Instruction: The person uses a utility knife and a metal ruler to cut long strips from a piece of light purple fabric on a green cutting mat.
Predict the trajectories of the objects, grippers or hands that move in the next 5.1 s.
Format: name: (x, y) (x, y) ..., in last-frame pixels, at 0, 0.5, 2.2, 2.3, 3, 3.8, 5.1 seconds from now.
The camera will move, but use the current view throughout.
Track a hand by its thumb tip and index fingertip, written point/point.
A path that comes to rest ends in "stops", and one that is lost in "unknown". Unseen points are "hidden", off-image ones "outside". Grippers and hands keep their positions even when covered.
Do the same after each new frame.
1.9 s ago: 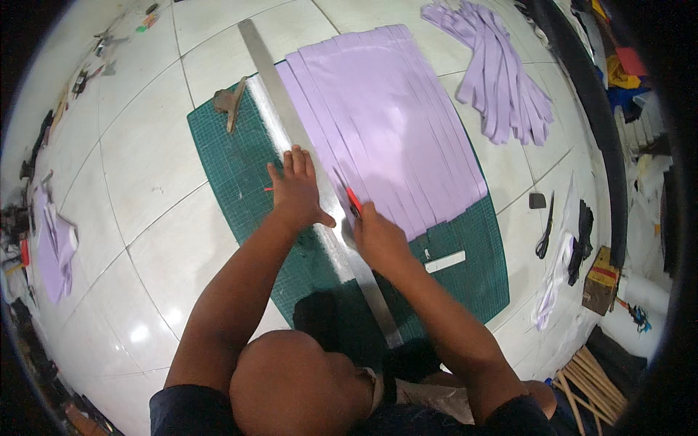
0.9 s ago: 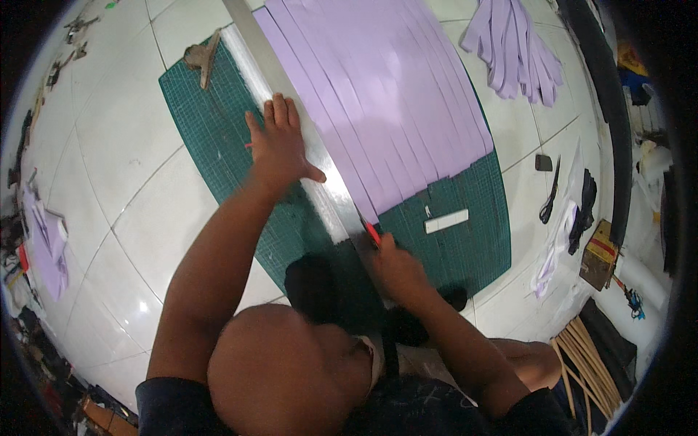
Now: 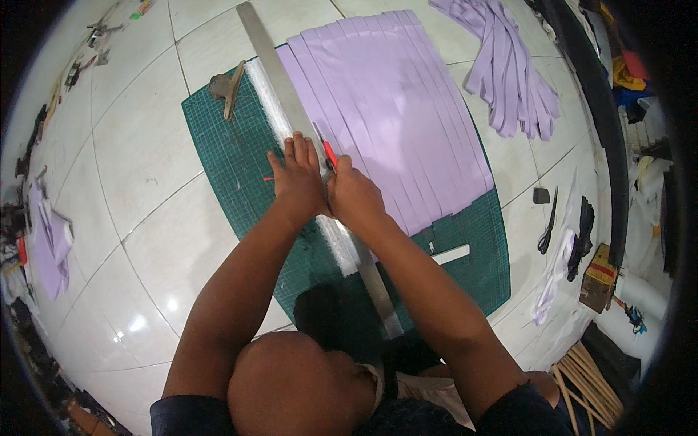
red utility knife: (329, 154) (338, 180) (331, 103) (323, 96) (290, 70) (353, 185) (334, 163)
left hand: (330, 207)/(304, 139) (327, 209)/(302, 139) (291, 134)/(267, 66) (290, 134)/(267, 66) (290, 126)/(274, 73) (293, 139)/(269, 72) (294, 137)/(269, 70)
right hand: (332, 181)/(343, 172) (341, 207)/(351, 193) (331, 126)/(341, 120) (324, 118)/(334, 112) (293, 90)/(303, 82) (356, 197)/(366, 196) (337, 178)/(347, 176)

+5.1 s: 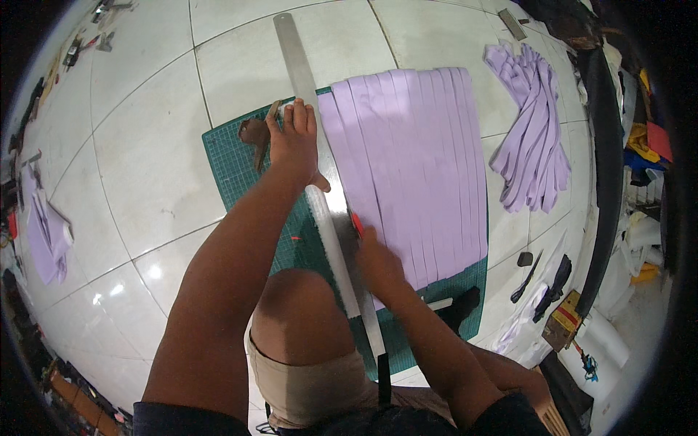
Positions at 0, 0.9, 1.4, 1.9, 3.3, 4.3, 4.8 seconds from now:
red utility knife: (358, 225) (335, 128) (327, 124) (326, 118) (327, 128) (381, 314) (417, 326)
left hand: (322, 189)/(305, 108) (320, 186)/(306, 108) (318, 144)/(308, 106) (316, 158)/(307, 104) (313, 157)/(306, 106) (324, 186)/(310, 103) (318, 185)/(304, 104)
right hand: (359, 242)/(367, 238) (333, 151)/(345, 145) (320, 154)/(336, 142) (323, 151)/(339, 137) (312, 161)/(335, 139) (382, 330)/(388, 321) (408, 343)/(416, 338)

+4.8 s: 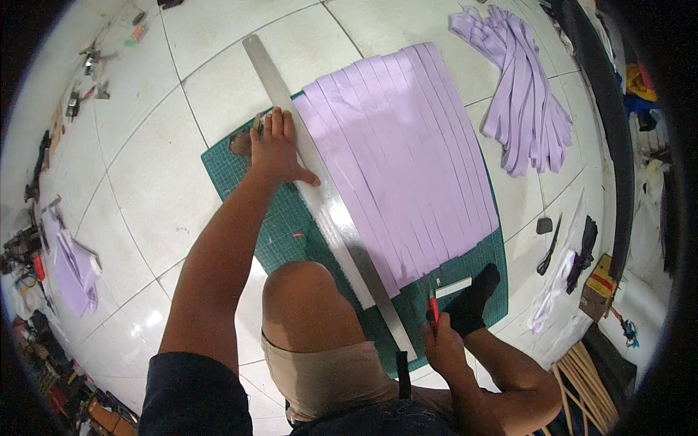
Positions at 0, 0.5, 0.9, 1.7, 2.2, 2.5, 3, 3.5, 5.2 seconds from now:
red utility knife: (434, 310) (430, 305) (426, 304) (401, 315) (370, 325) (391, 332) (530, 383) (524, 378) (502, 355)
long metal ruler: (328, 197) (328, 197) (328, 197) (324, 195) (299, 194) (316, 210) (518, 248) (544, 254) (530, 279)
white and lilac fabric edge strip: (317, 213) (317, 213) (317, 213) (317, 213) (317, 213) (317, 213) (321, 199) (302, 213) hidden
left hand: (312, 183)/(284, 112) (302, 109)/(294, 97) (303, 102)/(294, 98) (305, 98)/(294, 92) (249, 180)/(246, 176) (296, 210)/(284, 200) (315, 170)/(297, 164) (278, 188)/(282, 175) unknown
right hand: (426, 328)/(435, 322) (410, 321)/(418, 315) (408, 319)/(414, 316) (386, 328)/(401, 320) (354, 336)/(367, 326) (368, 327)/(384, 313) (513, 347)/(540, 331) (503, 355)/(521, 343) (467, 326)/(469, 332)

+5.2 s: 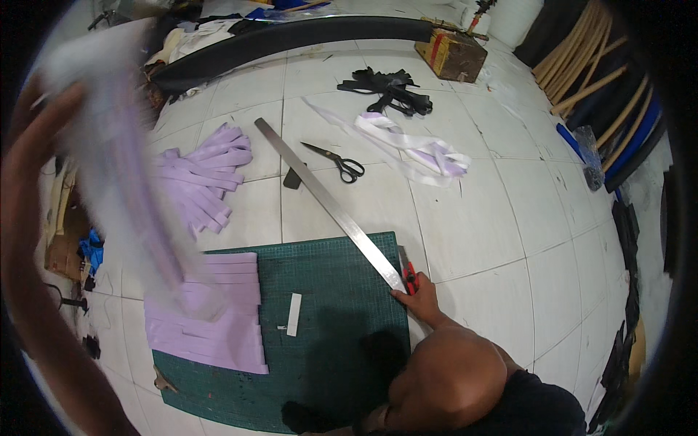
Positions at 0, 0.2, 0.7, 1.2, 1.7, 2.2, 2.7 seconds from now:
red utility knife: (410, 277) (433, 268) (411, 245) (308, 245) (310, 257) (317, 286) (317, 286)
long metal ruler: (338, 215) (358, 222) (351, 211) (318, 189) (309, 198) stops
white and lilac fabric edge strip: hidden (295, 99) (398, 135) (398, 135) (398, 135) (398, 135) hidden
right hand: (406, 290)/(423, 285) (420, 277)/(431, 281) (409, 268)/(419, 262) (346, 260)/(352, 250) (359, 247)/(360, 234) (287, 182)/(276, 164) (159, 331)/(148, 317)

